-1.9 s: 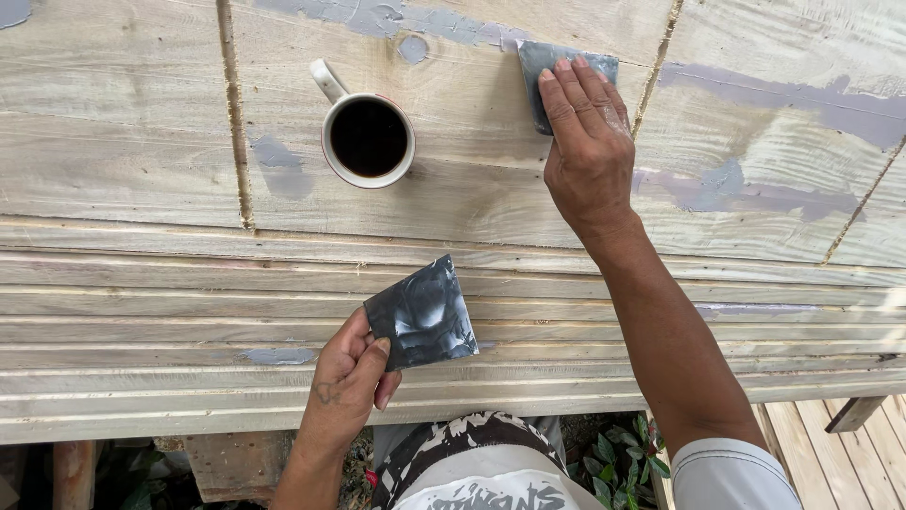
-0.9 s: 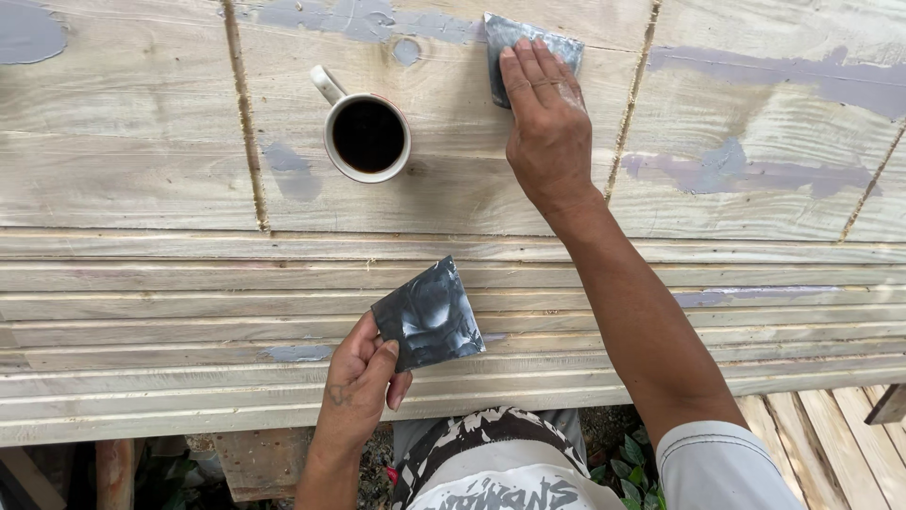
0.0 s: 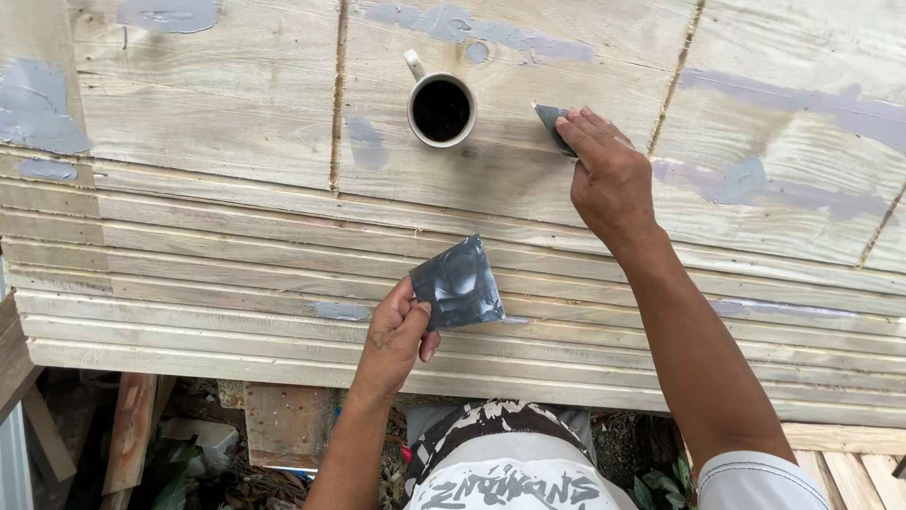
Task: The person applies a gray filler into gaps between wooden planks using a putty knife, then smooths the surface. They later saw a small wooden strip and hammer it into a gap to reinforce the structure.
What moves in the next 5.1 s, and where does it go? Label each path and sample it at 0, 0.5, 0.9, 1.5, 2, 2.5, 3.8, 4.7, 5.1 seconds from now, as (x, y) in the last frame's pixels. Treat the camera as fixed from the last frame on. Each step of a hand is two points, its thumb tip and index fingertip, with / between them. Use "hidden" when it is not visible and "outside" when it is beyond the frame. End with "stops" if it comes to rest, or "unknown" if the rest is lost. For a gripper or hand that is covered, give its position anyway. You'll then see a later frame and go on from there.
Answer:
dark metal putty scraper blade: (457, 285) (496, 355) (456, 404) (514, 424) (602, 457) (562, 441) (680, 416) (782, 445) (773, 412)
dark metal putty scraper blade: (559, 129) (676, 368) (683, 470) outside (741, 504) (749, 497) outside outside outside
left hand: (427, 304)/(441, 286) (457, 382)/(475, 351) (426, 421)/(439, 398) (485, 435)/(498, 429) (582, 477)/(590, 469) (550, 467)/(550, 458) (670, 433)/(673, 410) (778, 470)/(775, 454) (763, 433)/(762, 423)
right hand: (593, 155)/(569, 126) (698, 399)/(706, 367) (702, 491)/(708, 470) outside outside/(744, 494) (768, 509)/(754, 485) outside outside outside

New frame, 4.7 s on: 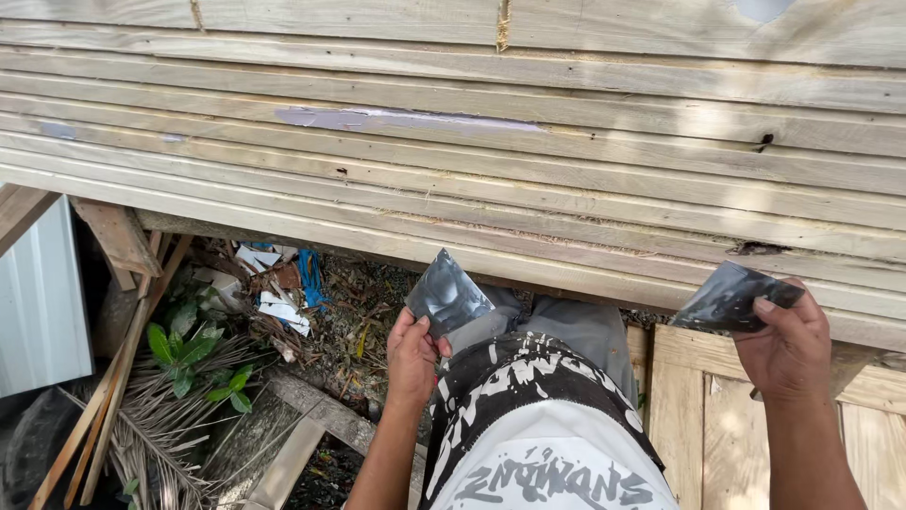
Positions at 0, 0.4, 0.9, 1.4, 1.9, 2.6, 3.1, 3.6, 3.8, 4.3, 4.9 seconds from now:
dark metal putty scraper blade: (447, 295) (416, 251) (309, 238) (291, 215) (284, 210) (271, 204) (265, 201) (259, 199) (258, 200) (252, 200) (247, 197)
dark metal putty scraper blade: (733, 299) (588, 195) (528, 180) (531, 161) (520, 152) (485, 143) (456, 142) (423, 138) (414, 138) (383, 136) (341, 132)
left hand: (424, 316)/(431, 301) (388, 268)/(401, 261) (284, 253)/(294, 243) (265, 230)/(275, 231) (258, 226)/(269, 225) (247, 223)/(258, 216) (241, 220)/(252, 213) (235, 219)/(247, 213) (234, 220)/(244, 214) (229, 220)/(241, 212) (223, 218)/(235, 210)
right hand: (764, 306)/(768, 294) (611, 223)/(598, 204) (531, 178)/(539, 174) (536, 152)/(539, 168) (526, 145)/(523, 165) (487, 134)/(492, 151) (458, 133)/(459, 150) (423, 132)/(428, 145) (414, 133)/(416, 143) (382, 134)/(385, 142) (340, 136)/(343, 140)

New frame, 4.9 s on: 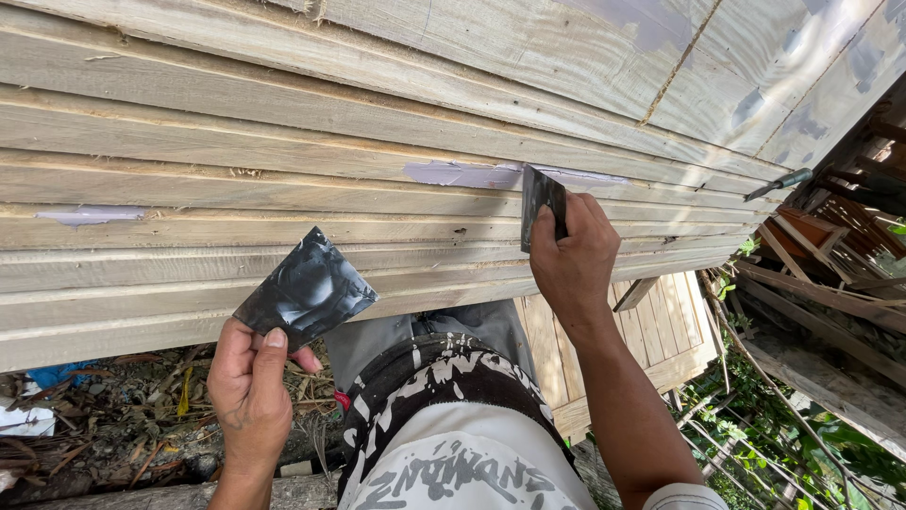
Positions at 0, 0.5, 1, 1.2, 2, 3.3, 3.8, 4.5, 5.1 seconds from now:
dark metal putty scraper blade: (307, 289) (418, 268) (549, 300) (572, 320) (493, 287) (511, 345) (506, 341) (499, 343) (496, 340)
dark metal putty scraper blade: (541, 204) (606, 295) (614, 321) (634, 333) (694, 193) (634, 179) (623, 178) (612, 182) (603, 179)
left hand: (276, 335)/(285, 315) (381, 303)/(394, 283) (517, 324)/(526, 301) (543, 336)/(549, 311) (470, 326)/(473, 307) (505, 377)/(503, 364) (502, 373)/(498, 358) (495, 374)/(491, 359) (491, 373)/(487, 357)
right hand: (547, 210)/(548, 215) (633, 327)/(632, 307) (614, 344)/(628, 328) (626, 352)/(635, 344) (703, 206)/(682, 199) (655, 160)/(631, 163) (639, 165)/(623, 164) (627, 167)/(615, 164) (619, 165)/(604, 161)

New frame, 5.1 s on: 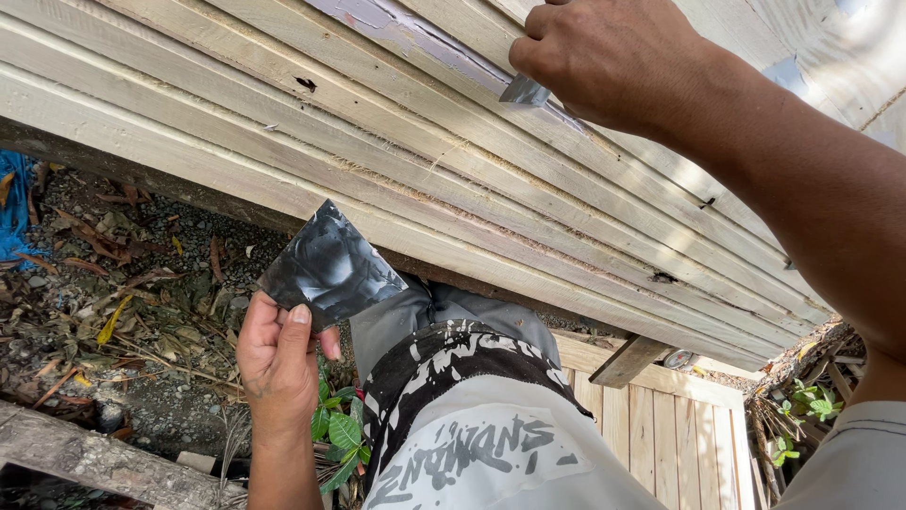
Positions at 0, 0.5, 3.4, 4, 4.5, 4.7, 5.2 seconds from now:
dark metal putty scraper blade: (331, 266) (320, 262) (304, 227) (318, 205) (308, 204) (311, 205) (321, 204)
dark metal putty scraper blade: (529, 85) (491, 65) hidden outside outside outside (437, 13)
left hand: (303, 308)/(307, 284) (291, 303)/(298, 281) (272, 267)/(281, 243) (284, 247)/(294, 226) (277, 242)/(286, 217) (278, 244)/(287, 218) (288, 244)/(297, 223)
right hand: (552, 64)/(531, 55) (507, 36)/(493, 28) unknown

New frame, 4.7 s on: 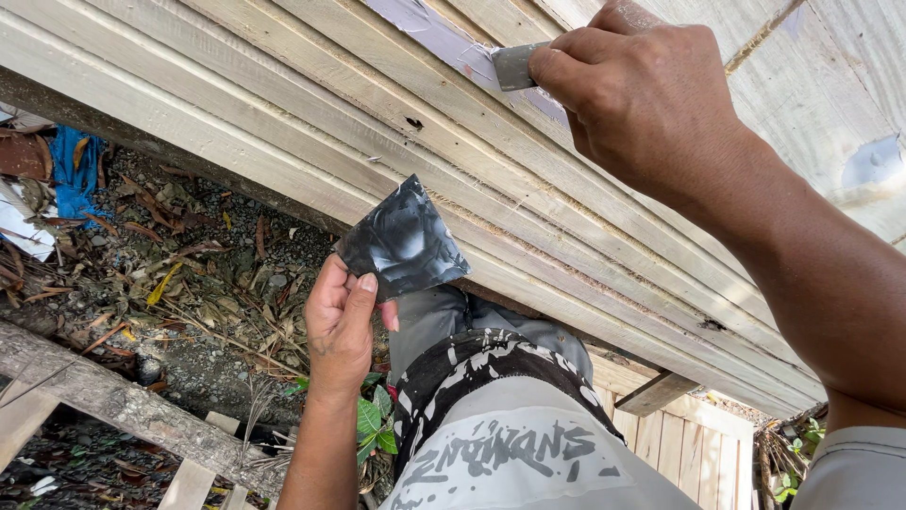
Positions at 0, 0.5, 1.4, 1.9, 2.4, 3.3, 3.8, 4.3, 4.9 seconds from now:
dark metal putty scraper blade: (403, 239) (412, 239) (433, 236) (442, 237) (427, 235) (452, 213) (526, 247) (481, 245) (426, 223)
dark metal putty scraper blade: (524, 65) (560, 86) (626, 119) (659, 131) (590, 94) (653, 216) (646, 265) (699, 245) (599, 116)
left hand: (371, 274)/(380, 249) (379, 274)/(388, 255) (401, 272)/(408, 251) (409, 271)/(417, 250) (395, 270)/(403, 252) (419, 244)/(429, 225) (479, 267)/(498, 245) (440, 263)/(456, 244) (389, 251)/(400, 234)
right hand: (556, 61)/(542, 67) (587, 96)/(563, 89) (639, 152)/(617, 132) (665, 160)/(648, 144) (624, 95)/(625, 97) (685, 231)/(687, 201) (685, 271)/(674, 235) (721, 267)/(734, 249) (636, 142)/(623, 116)

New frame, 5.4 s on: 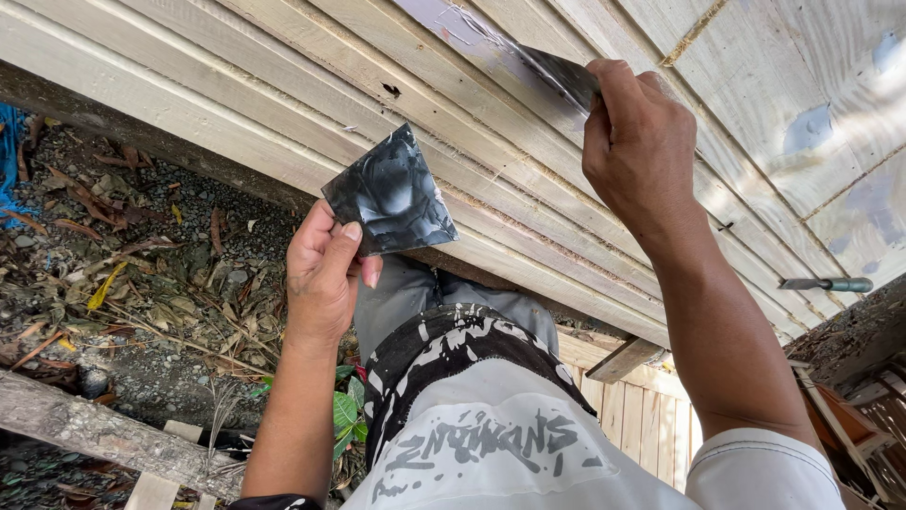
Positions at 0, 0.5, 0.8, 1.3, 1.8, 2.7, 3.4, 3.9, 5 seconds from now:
dark metal putty scraper blade: (391, 194) (386, 198) (384, 199) (381, 200) (380, 196) (400, 189) (401, 190) (397, 190) (412, 185)
dark metal putty scraper blade: (565, 78) (562, 75) (562, 75) (559, 78) (574, 70) (619, 121) (605, 122) (619, 125) (652, 143)
left hand: (356, 224)/(365, 209) (350, 229)/(361, 213) (349, 230)/(359, 214) (347, 229)/(357, 214) (345, 226)/(354, 211) (366, 219)/(375, 199) (366, 221)/(374, 200) (363, 221)/(371, 200) (379, 215)/(387, 195)
right hand: (599, 100)/(589, 80) (598, 92)/(587, 79) (597, 97)/(584, 80) (593, 97)/(581, 82) (606, 81)/(596, 74) (653, 138)/(645, 123) (645, 147)/(630, 132) (651, 134)/(638, 121) (683, 151)/(674, 137)

